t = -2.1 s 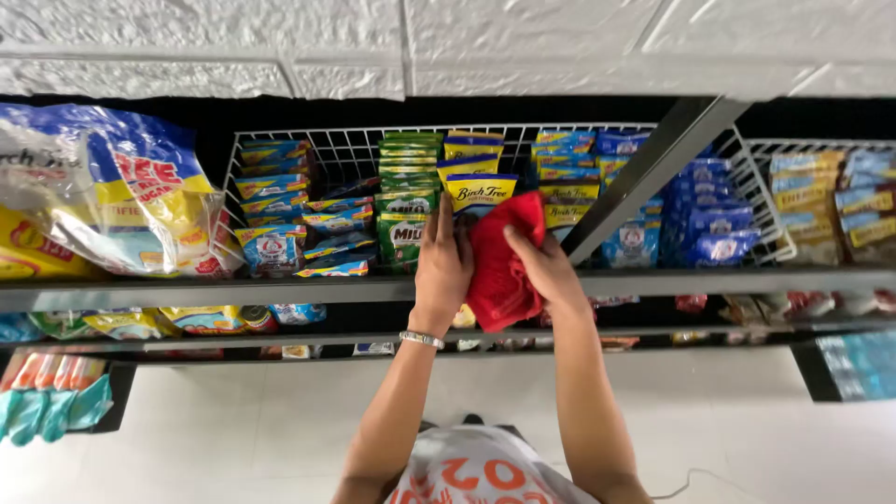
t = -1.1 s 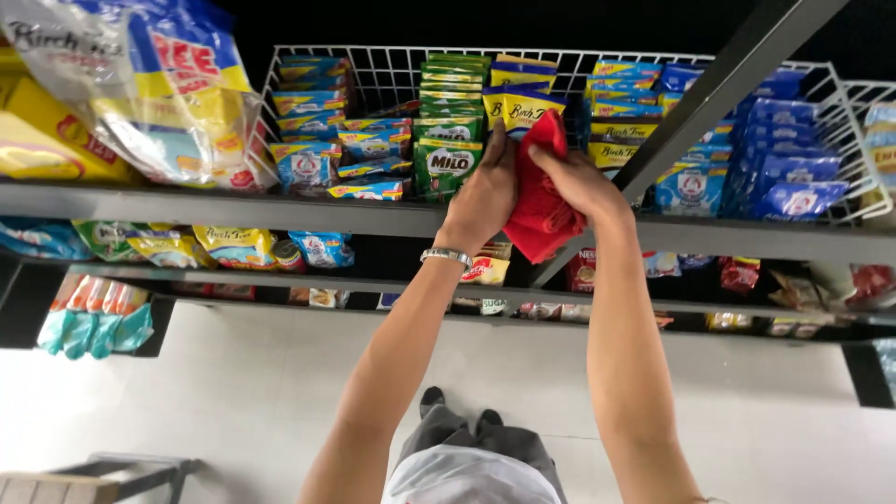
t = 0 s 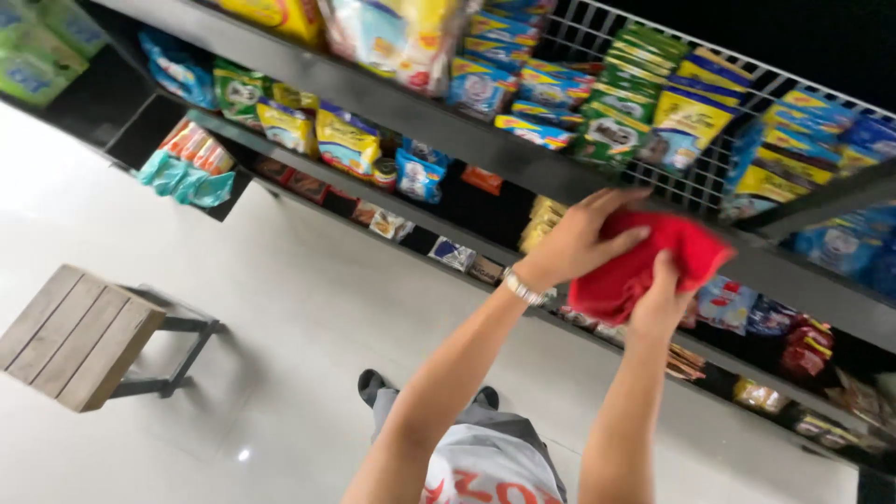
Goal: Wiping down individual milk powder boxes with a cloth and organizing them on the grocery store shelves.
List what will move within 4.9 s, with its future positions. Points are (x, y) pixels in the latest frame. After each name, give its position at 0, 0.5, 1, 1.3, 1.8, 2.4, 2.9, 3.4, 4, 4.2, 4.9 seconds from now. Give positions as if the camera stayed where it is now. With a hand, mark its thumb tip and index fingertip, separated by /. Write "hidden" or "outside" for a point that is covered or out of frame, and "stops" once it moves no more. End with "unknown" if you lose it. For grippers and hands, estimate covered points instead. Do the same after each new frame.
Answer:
red cloth: (644, 263) (263, 250) (62, 197) (5, 107) (143, 71) (203, 28) (222, 34) (215, 51) (201, 63) (202, 54) (167, 117)
left hand: (642, 233)/(644, 187) (238, 246)/(242, 239) (30, 203)/(25, 185) outside (111, 34)/(130, 12) outside outside outside (203, 1)/outside outside (176, 80)/(181, 32)
right hand: (665, 251)/(689, 230) (265, 238)/(270, 222) (64, 180)/(68, 164) (2, 86)/outside outside outside outside outside outside outside outside

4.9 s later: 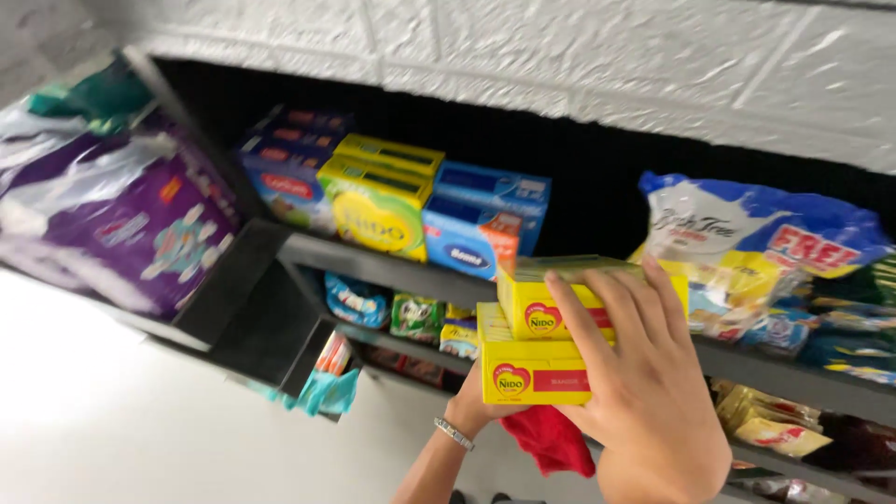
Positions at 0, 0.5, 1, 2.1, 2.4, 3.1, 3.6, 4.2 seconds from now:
red cloth: (550, 438) outside outside outside outside outside outside outside
pair of yellow Nido boxes with red labels: (574, 336) (397, 401) outside outside outside outside outside outside
left hand: (542, 392)/(541, 345) (421, 455)/(407, 425) outside outside outside outside outside outside
right hand: (568, 383)/(555, 276) (373, 481)/(303, 416) outside outside outside outside outside outside

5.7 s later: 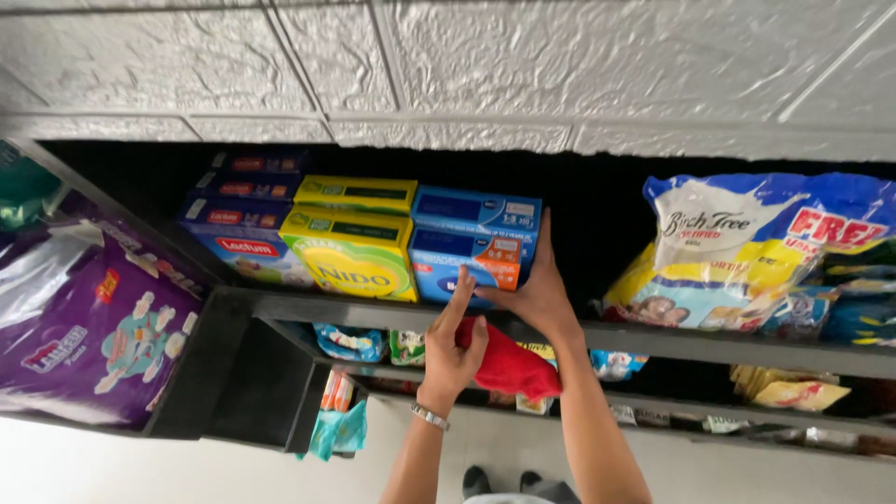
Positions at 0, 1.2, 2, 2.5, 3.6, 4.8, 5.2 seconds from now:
red cloth: (507, 364) (488, 388) outside outside outside outside outside
pair of blue Bonna boxes: (472, 244) (562, 266) outside outside outside outside outside
left hand: (476, 319)/(466, 274) (429, 342)/(408, 289) outside outside outside outside outside
right hand: (478, 292)/(549, 209) (562, 323)/(633, 256) outside outside outside outside outside

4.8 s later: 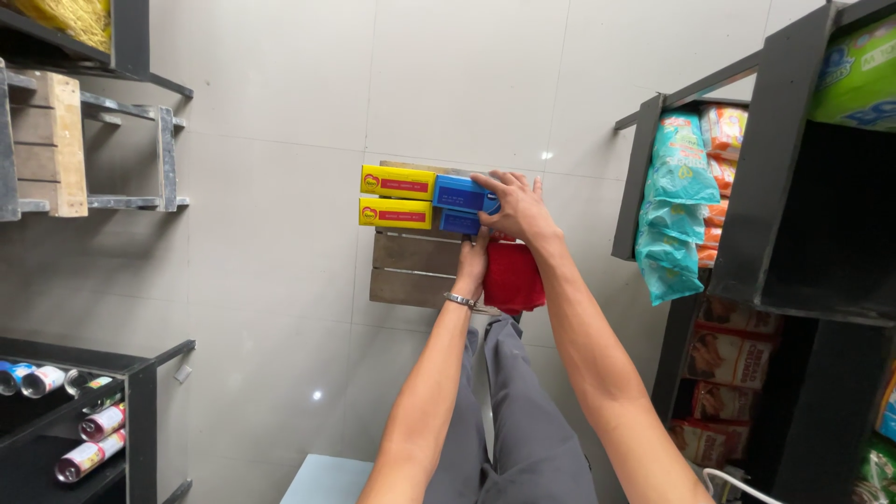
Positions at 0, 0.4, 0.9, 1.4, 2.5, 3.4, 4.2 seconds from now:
red cloth: (512, 277) (509, 287) (623, 410) outside outside outside outside
left hand: (485, 226)/(481, 218) (484, 234)/(490, 231) (641, 340)/(644, 332) outside outside unknown
right hand: (482, 219)/(474, 175) (490, 213)/(502, 159) (733, 387)/(751, 367) outside outside unknown

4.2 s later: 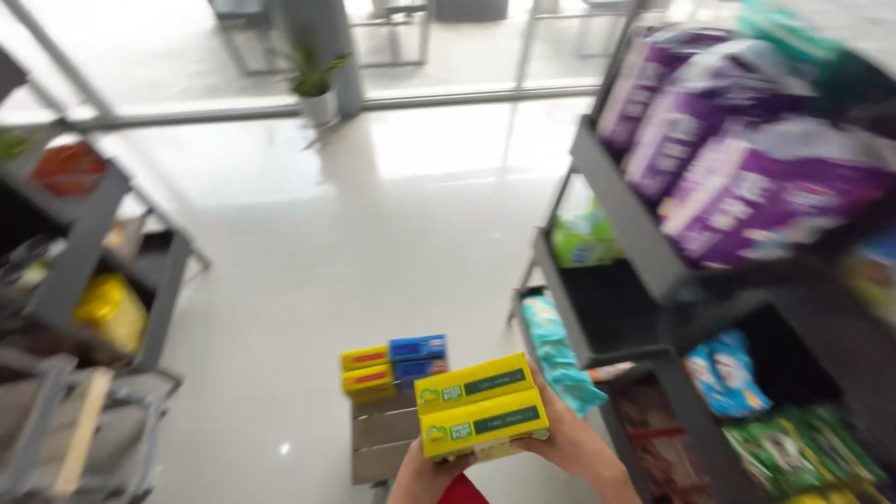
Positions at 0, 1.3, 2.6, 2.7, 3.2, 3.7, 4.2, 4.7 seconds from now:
red cloth: (462, 493) (357, 462) (462, 491) (496, 476) outside (882, 413) outside outside
pair of yellow and green Nido boxes: (479, 406) (375, 411) stops
left hand: (473, 462)/(469, 434) (353, 438)/(333, 401) (487, 464)/(496, 420) (527, 453)/(539, 404) (767, 502)/(816, 427) outside outside outside
right hand: (513, 447)/(528, 357) (387, 420)/(398, 383) (532, 442)/(552, 428) (587, 453)/(609, 441) outside outside outside outside

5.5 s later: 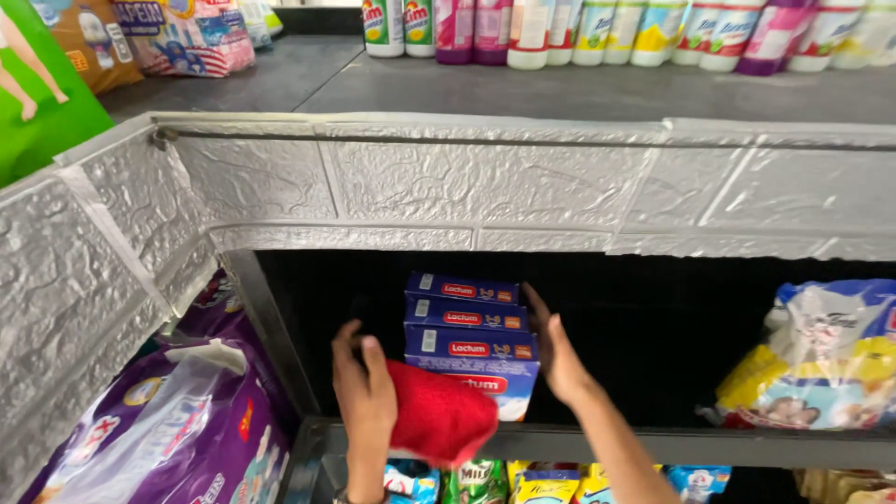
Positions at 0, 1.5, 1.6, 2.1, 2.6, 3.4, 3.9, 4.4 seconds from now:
red cloth: (437, 413) outside outside outside outside outside outside outside
three purple Lactum boxes: (470, 343) outside outside outside outside outside outside outside
left hand: (371, 339)/(360, 325) outside outside outside outside outside outside outside
right hand: (557, 318)/(525, 290) (496, 497)/(430, 502) outside outside outside outside outside outside

